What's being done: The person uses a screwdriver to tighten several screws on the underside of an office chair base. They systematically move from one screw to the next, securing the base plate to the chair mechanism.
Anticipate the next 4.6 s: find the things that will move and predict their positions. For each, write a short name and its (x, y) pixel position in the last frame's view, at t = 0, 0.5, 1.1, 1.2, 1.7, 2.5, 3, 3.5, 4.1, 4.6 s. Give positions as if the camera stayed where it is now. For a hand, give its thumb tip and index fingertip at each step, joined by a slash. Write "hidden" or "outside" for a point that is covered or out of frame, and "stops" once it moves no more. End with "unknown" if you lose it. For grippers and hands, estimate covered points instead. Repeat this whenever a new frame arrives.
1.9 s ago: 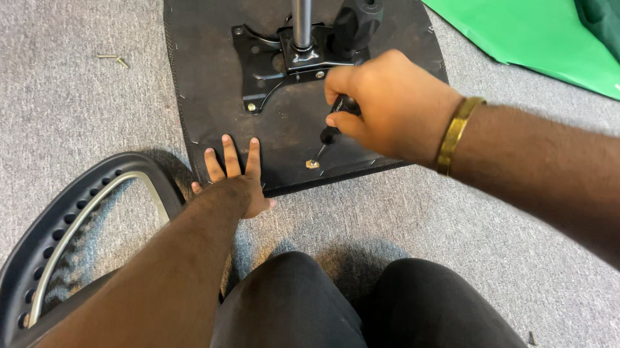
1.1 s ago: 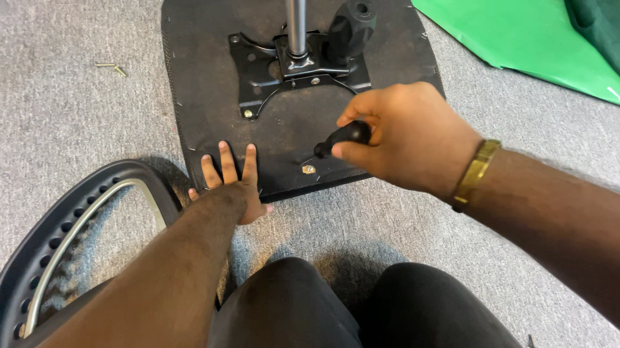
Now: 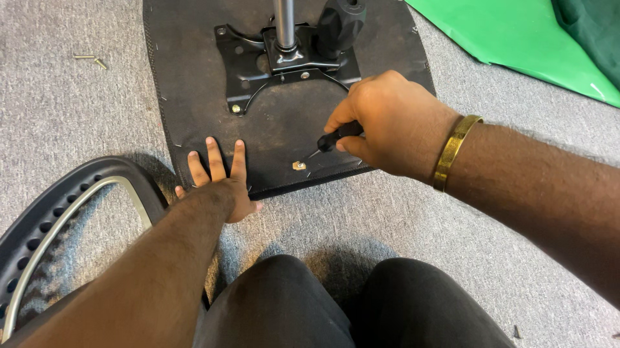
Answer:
black-handled screwdriver: (332, 140) (320, 142) (308, 127) (307, 127) (321, 127) (336, 141) (333, 139) (310, 136) (329, 135) (322, 134)
right hand: (345, 148)/(332, 132) (344, 146)/(326, 123) (302, 118)/(317, 89) (295, 116)/(292, 95) (330, 95)/(335, 95) (356, 145)/(331, 134) (346, 146)/(329, 135) (325, 141)/(331, 127) (364, 131)/(365, 129) (333, 134)/(356, 124)

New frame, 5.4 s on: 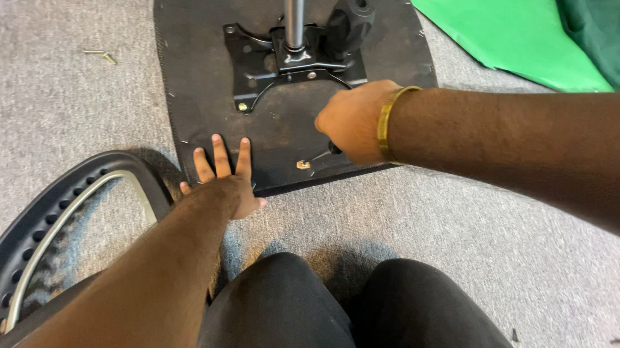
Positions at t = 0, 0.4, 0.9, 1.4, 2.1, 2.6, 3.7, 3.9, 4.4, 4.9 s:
black-handled screwdriver: (335, 147) (341, 146) (326, 137) (341, 143) (336, 145) (334, 142) (342, 151) (336, 149) (337, 148) (348, 154)
right hand: (358, 141)/(342, 136) (355, 149)/(367, 147) (343, 129)/(341, 126) (363, 151)/(347, 137) (359, 149)/(353, 146) (355, 139)/(361, 133) (326, 148)/(353, 154) (365, 155)/(352, 149) (361, 150)/(369, 149) (343, 155)/(380, 164)

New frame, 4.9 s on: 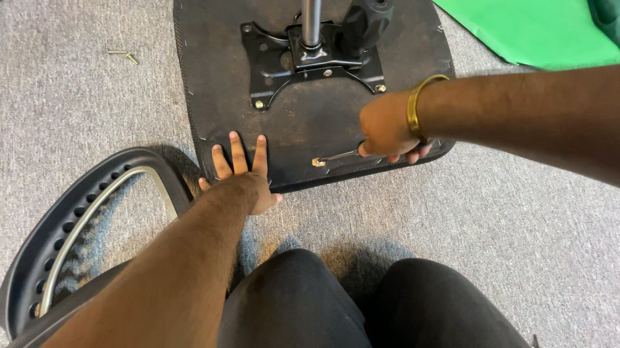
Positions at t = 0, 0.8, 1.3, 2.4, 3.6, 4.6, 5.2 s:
black-handled screwdriver: (363, 150) (356, 158) (373, 151) (351, 147) (343, 154) (353, 153) (346, 164)
right hand: (358, 152)/(395, 160) (352, 163)/(377, 157) (406, 149)/(382, 140) (366, 150)/(393, 150) (379, 152)/(372, 146) (355, 159)/(378, 158) (345, 170)/(373, 179)

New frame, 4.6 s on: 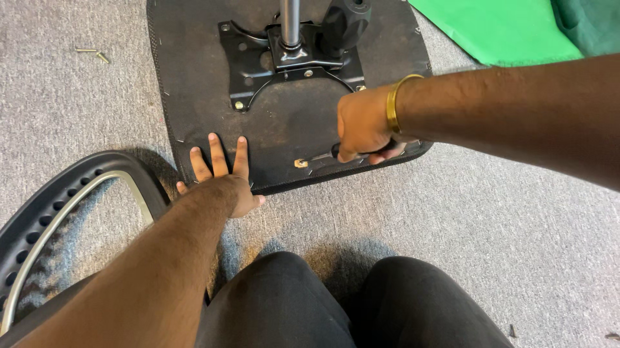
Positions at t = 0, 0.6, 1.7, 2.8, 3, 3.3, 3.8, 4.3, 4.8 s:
black-handled screwdriver: (338, 151) (331, 162) (397, 207) (522, 278) (512, 262) (494, 147) (472, 120) (464, 108) (462, 102)
small metal screw: (512, 331) (512, 331) (512, 331) hidden hidden (473, 153) (448, 123) stops
left hand: (265, 201)/(242, 142) (265, 201)/(242, 142) (265, 200)/(241, 143) (255, 196)/(238, 147) (251, 196)/(242, 149) (234, 191)/(247, 151) (240, 190)/(256, 148) stops
right hand: (340, 157)/(362, 155) (330, 167)/(358, 177) (386, 232)/(408, 241) (490, 284)/(502, 290) (488, 269)/(491, 272) (472, 151)/(463, 153) (451, 122)/(444, 126) (440, 119)/(444, 123) (441, 122)/(444, 118)

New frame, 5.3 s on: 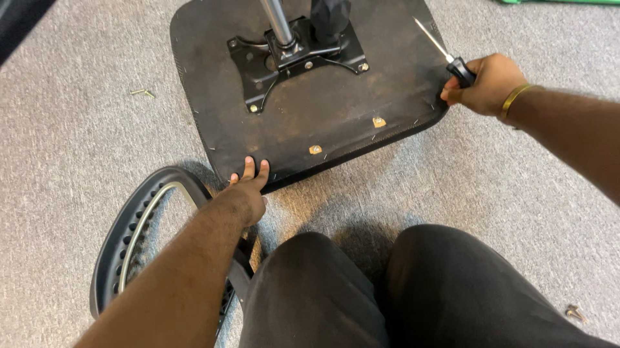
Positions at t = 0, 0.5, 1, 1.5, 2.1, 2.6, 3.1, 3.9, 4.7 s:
black-handled screwdriver: (459, 70) (456, 79) (454, 81) (458, 80) (453, 73) (494, 68) (521, 90) (505, 73) (501, 69)
left hand: (252, 202)/(265, 160) (246, 207)/(266, 165) (252, 205)/(264, 164) (246, 207)/(264, 163) (240, 209)/(264, 163) (241, 207)/(264, 160) (236, 214)/(264, 162) (240, 212)/(263, 164) (246, 200)/(263, 163)
right hand: (444, 100)/(451, 96) (443, 109)/(447, 103) (445, 104)/(458, 106) (453, 107)/(453, 98) (445, 98)/(452, 97) (477, 99)/(497, 76) (533, 104)/(537, 97) (518, 84)/(529, 71) (529, 74)/(512, 66)

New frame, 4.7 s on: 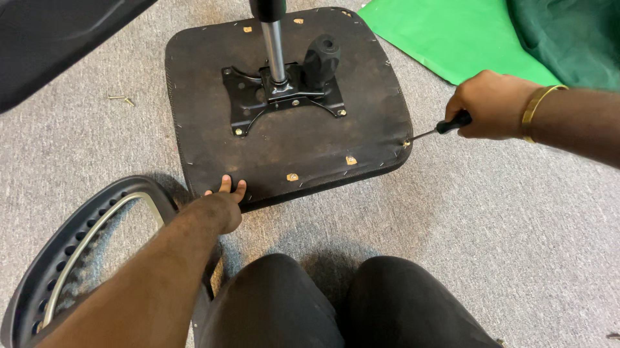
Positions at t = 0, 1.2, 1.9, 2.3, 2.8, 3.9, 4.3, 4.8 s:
black-handled screwdriver: (447, 126) (434, 113) (436, 104) (432, 110) (435, 113) (441, 115) stops
left hand: (222, 215)/(242, 181) (343, 157)/(343, 133) (435, 121)/(440, 99) (431, 125)/(436, 100) (439, 125)/(446, 97) (440, 126)/(446, 101) (438, 130)/(446, 105) (444, 132)/(444, 107)
right hand: (465, 132)/(454, 125) (451, 99)/(437, 84) (457, 98)/(449, 74) (458, 103)/(447, 85) (454, 108)/(454, 88) (468, 108)/(458, 91) (459, 112)/(459, 100) (454, 113)/(462, 95)

